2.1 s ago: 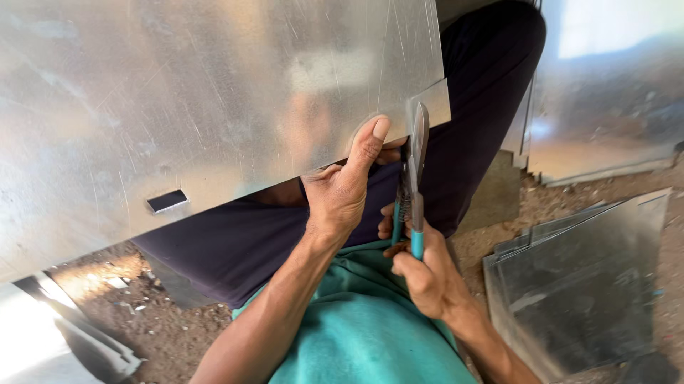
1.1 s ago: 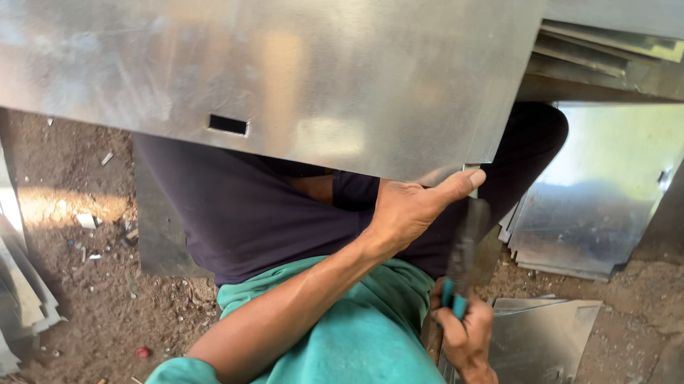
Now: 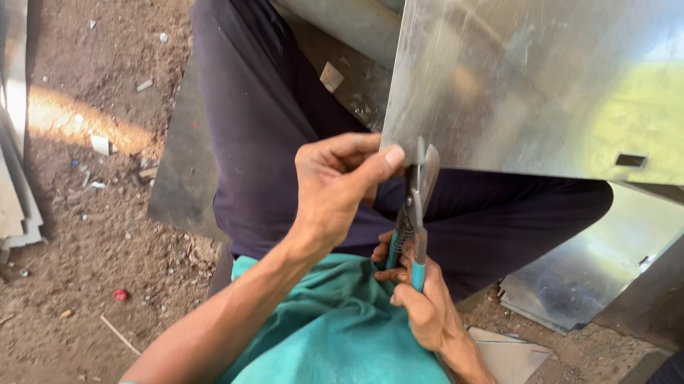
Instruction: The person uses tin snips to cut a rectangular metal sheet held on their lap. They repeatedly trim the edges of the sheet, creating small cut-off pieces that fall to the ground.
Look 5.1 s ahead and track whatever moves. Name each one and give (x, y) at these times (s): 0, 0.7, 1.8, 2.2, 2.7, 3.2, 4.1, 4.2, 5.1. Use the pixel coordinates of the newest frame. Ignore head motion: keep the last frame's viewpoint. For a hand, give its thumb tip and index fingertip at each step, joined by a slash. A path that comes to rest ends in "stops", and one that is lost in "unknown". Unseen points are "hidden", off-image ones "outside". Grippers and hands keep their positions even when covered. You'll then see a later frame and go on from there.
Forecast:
tin snips with teal handles: (414, 213) (417, 199) (492, 228) (473, 233) (433, 231) (444, 221) (477, 249) (484, 238) (493, 240)
metal sheet with slot: (545, 85) (544, 74) (390, 46) (362, 17) (549, 96) (569, 112) (387, 25) (394, 41) (376, 11)
left hand: (384, 157)/(389, 146) (454, 16)/(424, 74) (532, 183)/(520, 160) (488, 193)/(484, 162) (406, 147)/(406, 135) (432, 166)/(439, 156) (519, 169)/(512, 169) (534, 181)/(529, 176) (554, 175)/(531, 161)
right hand: (400, 294)/(384, 241) (403, 265)/(400, 265) (460, 270)/(460, 258) (462, 277)/(462, 269) (421, 299)/(406, 264) (424, 293)/(412, 242) (441, 294)/(441, 255) (441, 283)/(440, 245) (479, 285)/(479, 280)

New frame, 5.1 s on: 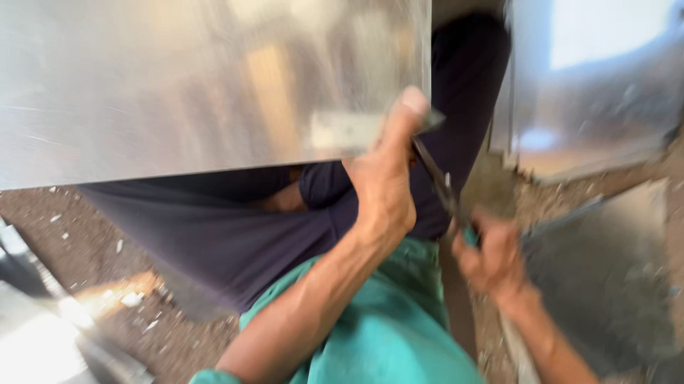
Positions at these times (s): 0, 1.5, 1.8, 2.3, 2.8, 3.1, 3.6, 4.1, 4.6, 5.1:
tin snips with teal handles: (445, 192) (440, 189) (444, 185) (309, 201) (304, 191) (312, 189) (416, 161) (418, 155) (441, 173) (373, 209)
metal sheet with slot: (214, 83) (605, 78) stops
metal sheet with slot: hidden outside (212, 2) (197, 54) (163, 78) (167, 80) (213, 68) (239, 78) (172, 108) (265, 66)
left hand: (407, 123)/(387, 120) (236, 103)/(185, 87) (112, 161)/(133, 150) (202, 192)/(218, 177) (180, 205)/(192, 188) (84, 115)/(140, 146) (365, 102)/(371, 95) (380, 109)/(378, 97) (365, 94)/(344, 84) (188, 199)/(200, 186)
right hand: (453, 245)/(457, 237) (443, 237)/(436, 233) (428, 239)/(418, 226) (332, 274)/(309, 233) (328, 252)/(321, 246) (344, 248)/(336, 241) (406, 236)/(390, 199) (411, 219)/(396, 203) (426, 213)/(423, 206) (396, 272)/(381, 257)

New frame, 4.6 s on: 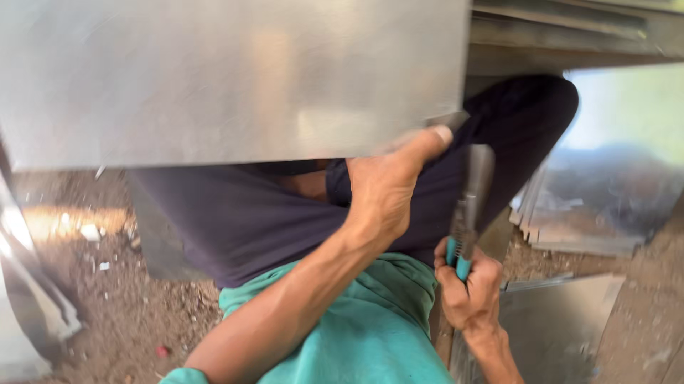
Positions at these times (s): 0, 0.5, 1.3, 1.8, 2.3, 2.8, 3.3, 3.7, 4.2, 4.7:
tin snips with teal handles: (467, 213) (385, 230) (344, 216) (409, 229) (443, 203) (449, 202) (423, 213) (376, 221) (341, 207) (352, 203)
metal sheet with slot: (235, 80) (359, 71) (328, 90) (311, 57) (314, 64) (326, 56) (215, 71) (388, 29) (331, 63) (328, 71)
left hand: (441, 126)/(414, 108) (223, 180)/(236, 168) (262, 191)/(268, 185) (290, 100)/(299, 145) (448, 141)/(444, 130) (446, 117)/(433, 111) (209, 129)/(185, 113) (242, 158)/(248, 160) (261, 177)/(268, 170) (232, 80)/(247, 128)
right hand: (444, 248)/(441, 240) (396, 297)/(381, 279) (351, 284)/(341, 270) (415, 286)/(391, 250) (411, 265)/(406, 216) (447, 246)/(451, 237) (424, 259)/(421, 254) (386, 283)/(379, 272) (352, 283)/(331, 242) (363, 265)/(363, 264)

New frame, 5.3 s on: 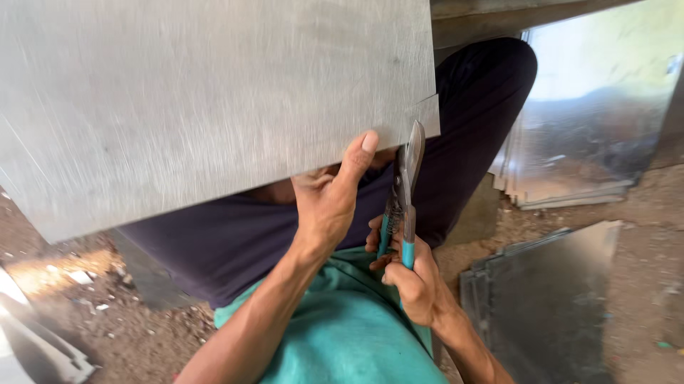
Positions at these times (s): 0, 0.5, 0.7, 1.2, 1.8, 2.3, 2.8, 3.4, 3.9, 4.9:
tin snips with teal handles: (405, 197) (406, 187) (411, 193) (388, 220) (335, 225) (351, 212) (406, 212) (418, 196) (414, 211) (411, 208)
metal sheet with slot: (219, 96) (213, 102) (171, 104) (185, 126) (407, 33) (424, 38) (214, 104) (216, 94) (178, 74) (620, 95)
left hand: (371, 146)/(374, 147) (372, 144)/(374, 138) (350, 122)/(328, 120) outside (242, 205)/(251, 194) (231, 108)/(237, 158) (374, 146)/(384, 144) (399, 154)/(403, 149) (385, 191)/(366, 166) (627, 205)/(625, 179)
right hand: (392, 277)/(375, 234) (399, 244)/(396, 233) (423, 246)/(422, 233) (405, 270)/(403, 264) (356, 303)/(330, 259) (373, 273)/(373, 270) (396, 282)/(380, 245) (405, 258)/(400, 255) (411, 271)/(413, 259) (416, 269)/(415, 257)

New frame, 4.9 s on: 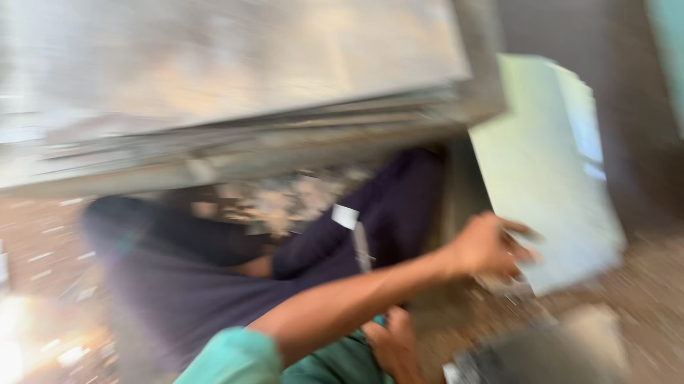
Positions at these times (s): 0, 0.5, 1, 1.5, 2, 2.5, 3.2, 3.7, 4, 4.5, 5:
tin snips with teal handles: (366, 259) (356, 261) (279, 270) (235, 248) (255, 242) (314, 235) (315, 226) (325, 243) (276, 264) (242, 251) (259, 246)
metal sheet with slot: (547, 171) (513, 171) stops
metal sheet with slot: (246, 59) (279, 37) (237, 71) (232, 103) (251, 108) (159, 146) (135, 139) (124, 161) (249, 114) (258, 119) (250, 125)
left hand: (530, 251)/(530, 230) (165, 182)/(126, 158) (133, 226)/(148, 216) (133, 229)/(151, 222) (104, 153)/(132, 183) (268, 182)/(261, 171) (229, 161)/(234, 161) outside/(8, 200) (130, 222)/(149, 218) (161, 223)/(171, 221) (95, 148)/(127, 187)
right hand: (368, 318)/(369, 308) (370, 309)/(367, 304) (296, 327)/(281, 300) (245, 305)/(234, 281) (272, 295)/(272, 294) (301, 302)/(296, 269) (336, 259)/(342, 251) (333, 289)/(332, 291) (286, 332)/(276, 303) (244, 323)/(241, 288) (271, 301)/(273, 295)

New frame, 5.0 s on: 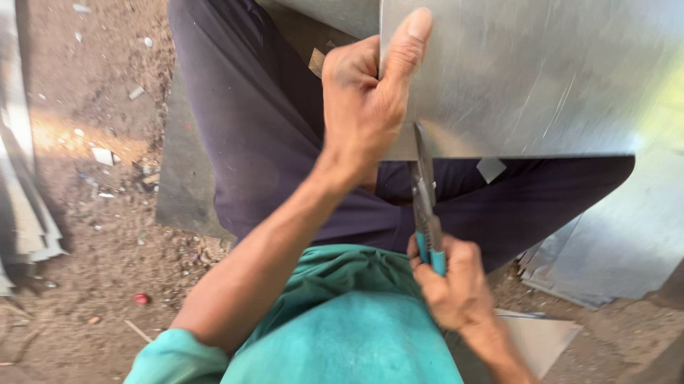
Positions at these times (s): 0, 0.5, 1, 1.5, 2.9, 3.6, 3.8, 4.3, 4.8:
tin snips with teal handles: (425, 203) (493, 224) (497, 214) (518, 224) (406, 204) (466, 222) (490, 213) (476, 210) (456, 229)
metal sheet with slot: (534, 77) (414, 42) (448, 47) outside (509, 70) (394, 39) (425, 49) (424, 26) (382, 32)
left hand: (417, 26)/(397, 90) (512, 162)/(509, 152) (535, 164)/(535, 155) (429, 143)/(429, 123) (372, 140)/(374, 138) (489, 158)/(485, 151) (513, 161)/(509, 153) (518, 118)/(495, 115) (312, 47)/(293, 18)
right hand: (422, 267)/(418, 258) (455, 276)/(446, 237) (462, 257)/(451, 253) (473, 273)/(471, 259) (401, 267)/(395, 264) (433, 277)/(426, 237) (455, 266)/(452, 219) (476, 252)/(483, 242) (438, 275)/(429, 272)

